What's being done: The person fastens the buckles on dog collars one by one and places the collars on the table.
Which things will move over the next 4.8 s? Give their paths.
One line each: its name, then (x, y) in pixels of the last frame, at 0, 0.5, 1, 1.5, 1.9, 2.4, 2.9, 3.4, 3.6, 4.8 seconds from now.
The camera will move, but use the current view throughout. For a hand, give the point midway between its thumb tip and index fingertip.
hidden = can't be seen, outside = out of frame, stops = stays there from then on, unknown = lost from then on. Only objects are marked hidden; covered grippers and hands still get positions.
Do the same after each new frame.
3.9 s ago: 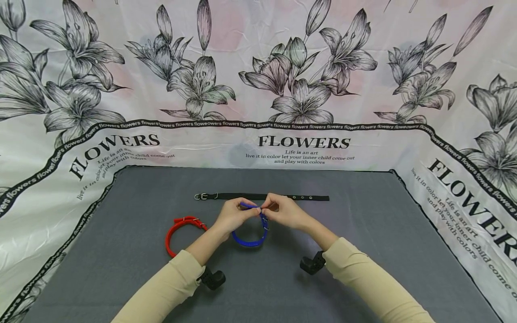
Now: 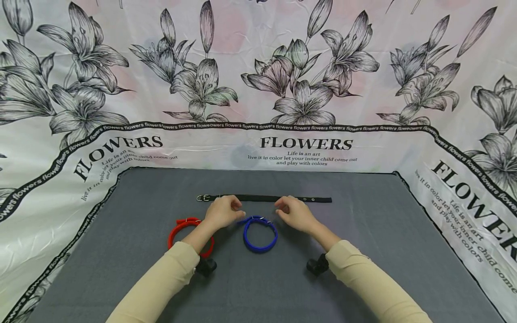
black dog collar: (264, 198) (264, 198) (264, 199) (265, 198) (264, 199) (265, 198) (265, 193) (266, 187) (265, 185) (263, 193)
left hand: (247, 209) (236, 194) (230, 189) (228, 193) (227, 197) (226, 197) (225, 192) (225, 186) (223, 186) (208, 185)
right hand: (280, 209) (295, 199) (307, 195) (314, 197) (316, 198) (316, 199) (318, 195) (321, 188) (322, 188) (326, 185)

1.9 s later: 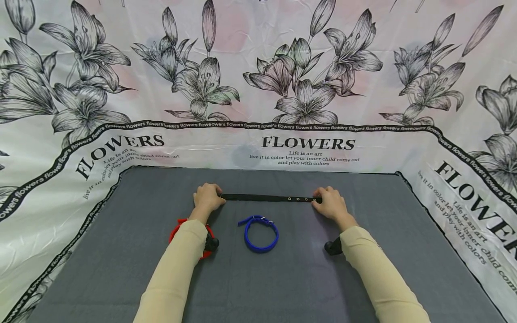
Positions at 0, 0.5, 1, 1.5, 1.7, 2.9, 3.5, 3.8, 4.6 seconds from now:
black dog collar: (266, 198) (266, 198) (266, 193) (267, 187) (266, 185) (264, 193) (263, 202) (263, 213) (262, 229)
left hand: (228, 196) (227, 197) (226, 192) (226, 185) (224, 185) (209, 184) (211, 182) (216, 178) (230, 185)
right hand: (317, 199) (318, 199) (319, 195) (323, 188) (323, 188) (328, 185) (322, 177) (317, 176) (293, 185)

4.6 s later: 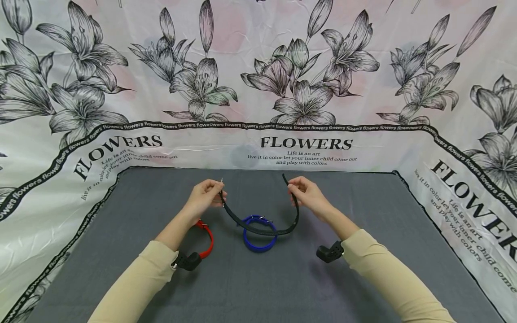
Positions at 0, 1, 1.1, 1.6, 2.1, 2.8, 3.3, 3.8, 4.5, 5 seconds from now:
left hand: (229, 185) (251, 193) (253, 195) (258, 198) (263, 203) (265, 203) (262, 198) stops
right hand: (291, 184) (271, 202) (271, 203) (269, 205) (270, 205) (269, 203) stops

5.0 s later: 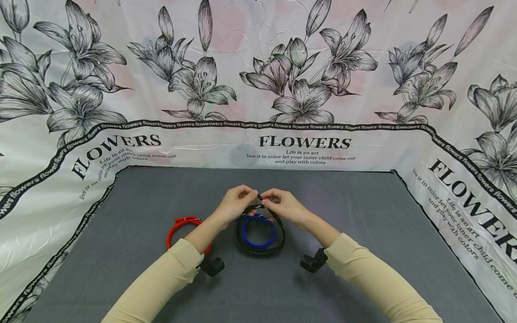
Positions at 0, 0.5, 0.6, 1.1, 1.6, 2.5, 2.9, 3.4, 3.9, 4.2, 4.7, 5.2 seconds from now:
black dog collar: (261, 228) (263, 226) (262, 226) (260, 224) (257, 224) (254, 223) stops
left hand: (262, 194) (264, 203) (264, 201) (263, 198) (263, 198) (262, 199) (260, 195) (252, 189) (252, 188) (254, 188) (252, 188) (257, 192)

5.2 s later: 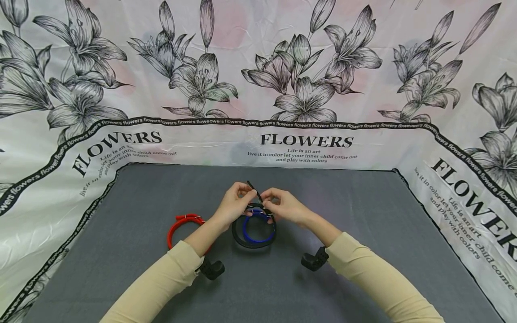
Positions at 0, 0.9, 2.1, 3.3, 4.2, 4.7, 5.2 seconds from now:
left hand: (258, 191) (263, 200) stops
right hand: (265, 200) (265, 197) (269, 198) (271, 195) (271, 191) (272, 199) (272, 200)

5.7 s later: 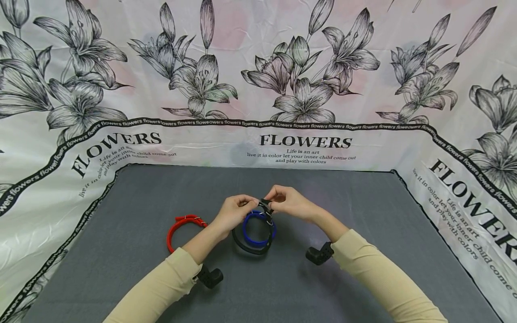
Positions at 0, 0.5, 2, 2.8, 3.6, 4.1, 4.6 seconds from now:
black dog collar: (252, 227) (250, 229) (250, 229) (254, 228) (257, 222) (258, 217) (268, 218)
right hand: (271, 204) (271, 204) (267, 205) (270, 205) (270, 202) (275, 208) (284, 204)

